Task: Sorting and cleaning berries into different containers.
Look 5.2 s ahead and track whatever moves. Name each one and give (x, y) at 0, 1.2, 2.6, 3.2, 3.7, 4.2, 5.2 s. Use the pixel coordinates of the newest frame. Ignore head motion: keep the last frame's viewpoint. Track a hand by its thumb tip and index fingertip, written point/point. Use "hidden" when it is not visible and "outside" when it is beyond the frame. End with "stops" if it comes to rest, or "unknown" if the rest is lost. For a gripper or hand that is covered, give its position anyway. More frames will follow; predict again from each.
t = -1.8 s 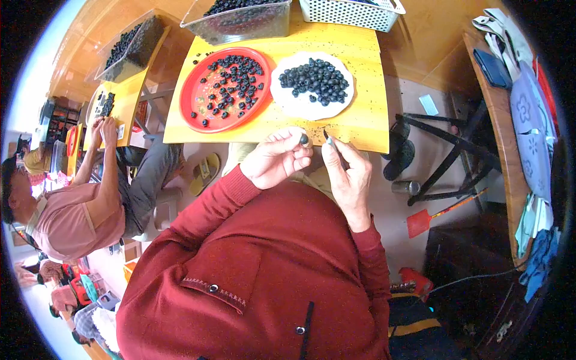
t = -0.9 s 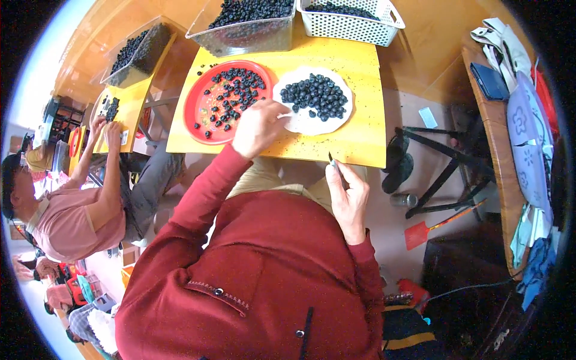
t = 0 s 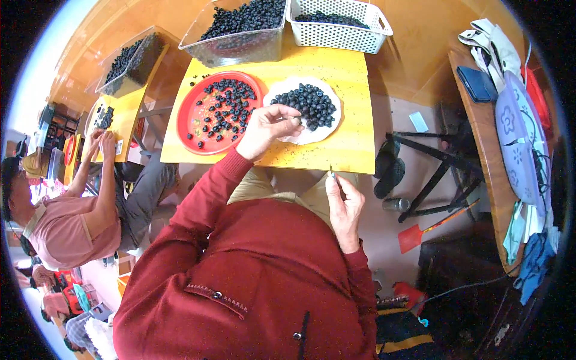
small knife with teal handle: (332, 175) (315, 162) (308, 167) (320, 161) (299, 172) (298, 173) (298, 177)
dark berry: (298, 120) (281, 140) (291, 165) (290, 165) (290, 160) (290, 163) (289, 166)
left hand: (294, 122)/(298, 117) (281, 146)/(280, 134) (282, 160)/(289, 160) (280, 161)/(287, 160) (279, 156)/(288, 153) (278, 159)/(287, 156) (278, 161)/(287, 159)
right hand: (329, 180)/(330, 175) (307, 165)/(310, 162) (287, 170)/(292, 159) (300, 163)/(300, 159) (293, 174)/(299, 160) (296, 177)/(300, 163) (297, 181)/(302, 167)

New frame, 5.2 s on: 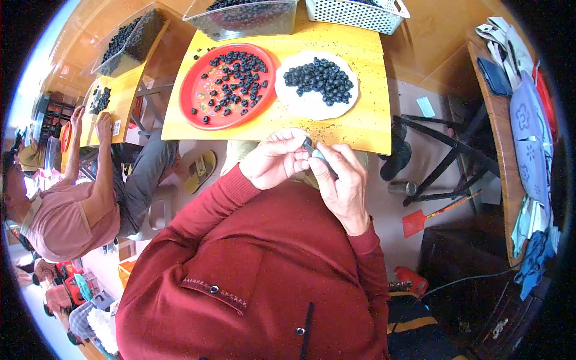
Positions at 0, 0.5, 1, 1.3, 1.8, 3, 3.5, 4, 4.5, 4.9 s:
small knife with teal handle: (317, 154) (331, 147) (333, 152) (340, 158) (344, 158) (330, 150) (333, 149) (341, 145) (318, 148) (318, 150)
dark berry: (307, 142) (292, 128) hidden hidden hidden hidden hidden hidden hidden hidden
dark berry: hidden hidden hidden hidden (309, 97) (313, 141) (312, 144) (310, 142) (308, 136) (308, 142)
left hand: (294, 136)/(305, 134) (283, 125)/(287, 122) (282, 100)/(281, 94) (300, 97)/(298, 90) (308, 102)/(308, 95) (302, 134)/(311, 134) (300, 140)/(308, 141) (298, 138)/(307, 138) (296, 132)/(306, 130) (294, 135)/(305, 135)
right hand: (316, 159)/(321, 144) (329, 152)/(332, 140) (332, 156)/(334, 145) (337, 162)/(339, 153) (341, 162)/(343, 155) (305, 144)/(315, 133) (306, 146)/(314, 139) (325, 144)/(327, 136) (315, 154)/(321, 139) (317, 155)/(320, 142)

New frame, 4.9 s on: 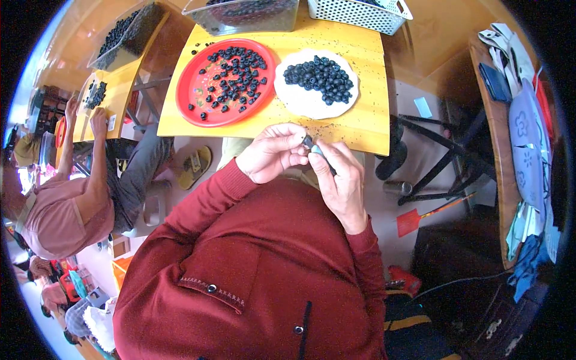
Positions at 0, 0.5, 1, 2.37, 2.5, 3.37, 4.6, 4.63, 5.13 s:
small knife with teal handle: (317, 150) (326, 152) (326, 152) (354, 166) (357, 169) (358, 167) (312, 134) (311, 135) (304, 139)
dark berry: (307, 141) (305, 145) (309, 153) hidden hidden hidden hidden hidden hidden
dark berry: hidden hidden hidden hidden hidden hidden (301, 117) (299, 118) (294, 128)
left hand: (293, 134)/(303, 134) (292, 138)/(301, 141) (297, 146)/(305, 147) (324, 108)/(326, 99) (324, 107)/(326, 98) (323, 110)/(333, 102) (288, 114)/(298, 110) (287, 115)/(298, 110) (282, 123)/(293, 119)
right hand: (316, 155)/(319, 142) (323, 159)/(325, 145) (323, 159)/(327, 145) (343, 164)/(343, 165) (346, 167)/(346, 168) (348, 164)/(347, 163) (310, 140)/(315, 124) (309, 139)/(314, 124) (301, 145)/(308, 129)

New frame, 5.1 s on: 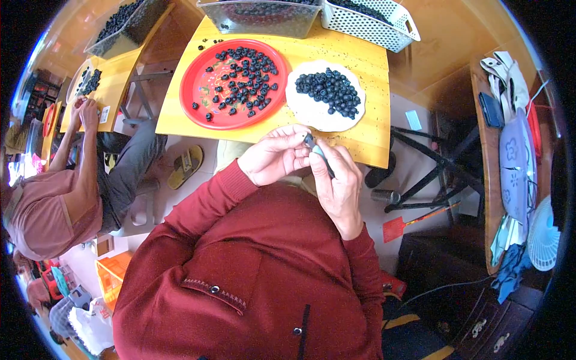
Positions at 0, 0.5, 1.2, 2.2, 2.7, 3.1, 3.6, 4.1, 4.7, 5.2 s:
small knife with teal handle: (318, 151) (348, 149) (327, 158) (349, 173) (347, 168) (349, 160) (347, 148) (352, 148) (340, 158) (350, 153)
dark berry: (308, 139) (309, 152) (285, 123) hidden hidden hidden hidden hidden hidden hidden
dark berry: hidden hidden hidden hidden hidden (325, 117) (333, 140) (330, 146) (333, 145) (337, 162)
left hand: (296, 133)/(307, 130) (301, 148)/(307, 153) (283, 124)/(283, 120) (330, 115)/(327, 107) (327, 113)/(328, 112) (317, 112)/(321, 111) (322, 134)/(331, 133) (319, 140)/(328, 137) (323, 138)/(329, 140) (328, 158)/(335, 156)
right hand: (315, 157)/(321, 141) (346, 153)/(346, 143) (324, 163)/(327, 149) (345, 179)/(348, 169) (344, 173)/(344, 165) (346, 164)/(346, 156) (334, 146)/(338, 134) (340, 149)/(335, 144) (336, 162)/(343, 141) (351, 160)/(350, 145)

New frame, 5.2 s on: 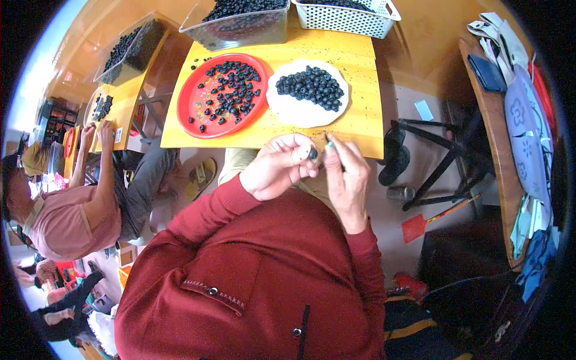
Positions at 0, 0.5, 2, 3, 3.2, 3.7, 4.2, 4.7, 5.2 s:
small knife with teal handle: (329, 145) (321, 156) (318, 157) (340, 159) (340, 163) (347, 172) stops
dark berry: (312, 154) (311, 143) (300, 149) hidden hidden hidden hidden hidden hidden
left hand: (301, 151)/(310, 149) (299, 140)/(309, 137) (289, 146)/(297, 147) (251, 111)/(251, 105) (262, 109)/(262, 102) (291, 99)/(293, 85) (290, 103)/(291, 97) (294, 105)/(296, 97) (299, 103)/(301, 98)
right hand: (329, 151)/(330, 137) (319, 160)/(324, 143) (305, 159)/(315, 142) (330, 159)/(334, 151) (332, 163)/(334, 159) (338, 172)/(340, 165) stops

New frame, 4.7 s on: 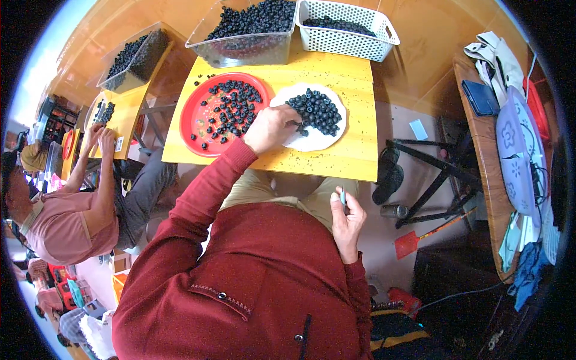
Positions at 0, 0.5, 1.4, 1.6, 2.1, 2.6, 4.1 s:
small knife with teal handle: (343, 196) (345, 195) (304, 161) (305, 161) (311, 159) (291, 171) (327, 174)
dark berry: hidden (302, 123) (288, 155) (288, 157) (284, 163) (285, 161) (240, 122)
left hand: (293, 128)/(296, 120) (298, 126)/(301, 122) (277, 156)/(286, 151) (277, 156)/(285, 153) (272, 161)/(283, 158) (275, 160)/(284, 157) (239, 127)/(238, 120)
right hand: (334, 197)/(336, 189) (336, 194)/(338, 187) (288, 159)/(288, 151) (288, 161)/(287, 154) (296, 161)/(296, 154) (288, 174)/(294, 162) (325, 178)/(326, 171)

